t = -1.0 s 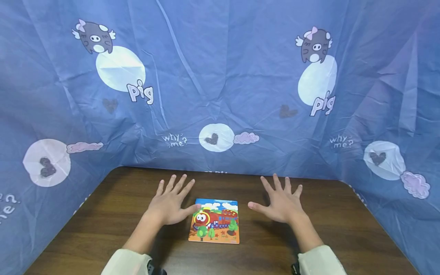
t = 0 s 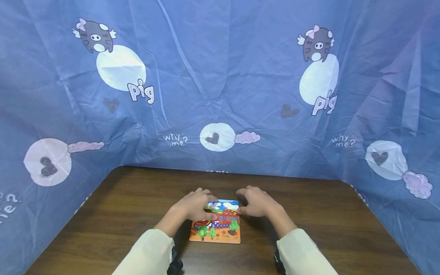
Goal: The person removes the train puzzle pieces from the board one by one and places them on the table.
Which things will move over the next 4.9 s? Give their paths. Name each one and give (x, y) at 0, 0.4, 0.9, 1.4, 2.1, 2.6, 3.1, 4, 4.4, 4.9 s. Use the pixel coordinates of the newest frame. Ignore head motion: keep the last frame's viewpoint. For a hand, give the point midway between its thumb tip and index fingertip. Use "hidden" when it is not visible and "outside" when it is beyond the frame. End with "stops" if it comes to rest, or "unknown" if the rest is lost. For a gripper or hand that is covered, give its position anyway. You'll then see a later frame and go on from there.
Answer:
puzzle piece with white cloud and red train roof: (230, 208) (230, 208) (230, 208) (230, 208) (230, 207) (229, 207) (229, 206) (230, 205) (239, 203) (257, 200)
right hand: (234, 198) (230, 205) (231, 206) (231, 206) (231, 205) (230, 204) (228, 201) (230, 196) (238, 194) (255, 191)

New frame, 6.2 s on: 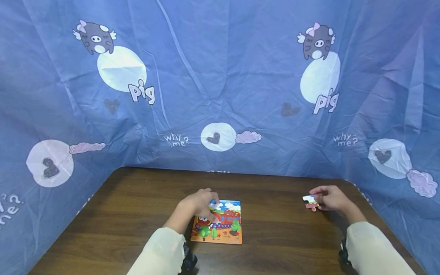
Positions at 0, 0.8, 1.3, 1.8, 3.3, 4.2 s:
right hand: (305, 194) (310, 195) (293, 188) (268, 189) (223, 207) (223, 207)

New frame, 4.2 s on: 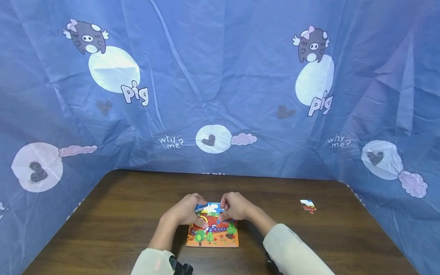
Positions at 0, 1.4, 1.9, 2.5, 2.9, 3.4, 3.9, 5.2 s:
puzzle piece with blue sky, cloud and green tabs: (213, 209) (229, 201) (251, 195) (280, 197) (289, 200) stops
right hand: (219, 210) (234, 195) (255, 189) (282, 192) (291, 196) (292, 196) (271, 188) (212, 206)

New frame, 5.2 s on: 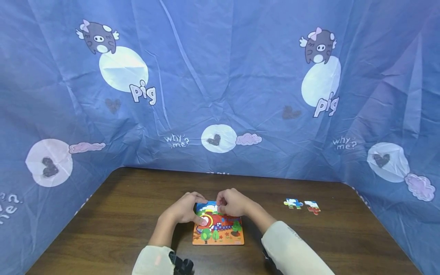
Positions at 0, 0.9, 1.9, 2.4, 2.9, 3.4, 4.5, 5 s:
puzzle piece with blue sky corner and train front top: (204, 209) (205, 209) (205, 209) (206, 209) (219, 205) (239, 199) (273, 202) (273, 201)
right hand: (217, 205) (210, 211) (209, 210) (210, 211) (221, 204) (240, 200) (273, 203) (266, 201)

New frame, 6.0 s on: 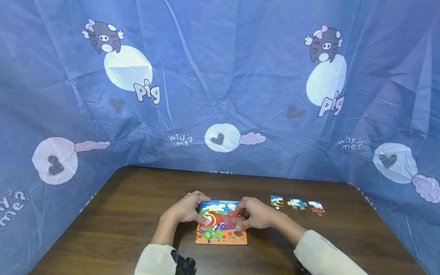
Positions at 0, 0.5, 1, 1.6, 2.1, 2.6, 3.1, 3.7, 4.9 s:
puzzle piece with red carriage and green tree: (235, 222) (235, 222) (235, 222) (234, 221) (234, 221) (234, 218) (234, 216) (246, 209) (293, 201)
left hand: (209, 207) (209, 207) (211, 206) (218, 205) stops
right hand: (233, 217) (231, 217) (230, 218) (230, 218) (231, 217) (231, 212) (230, 209) (242, 201) (288, 191)

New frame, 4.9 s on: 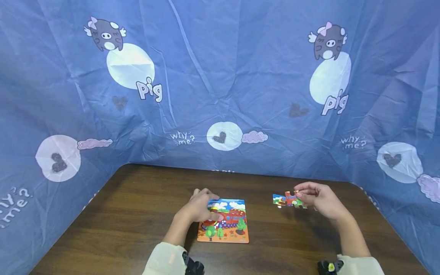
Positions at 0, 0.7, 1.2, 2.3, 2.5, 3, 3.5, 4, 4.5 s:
puzzle piece with red carriage and green tree: (295, 200) (323, 205) (327, 214) (323, 221) stops
right hand: (290, 190) (319, 195) (323, 206) (323, 211) (320, 207) (294, 202) (269, 203) (249, 209) (230, 213)

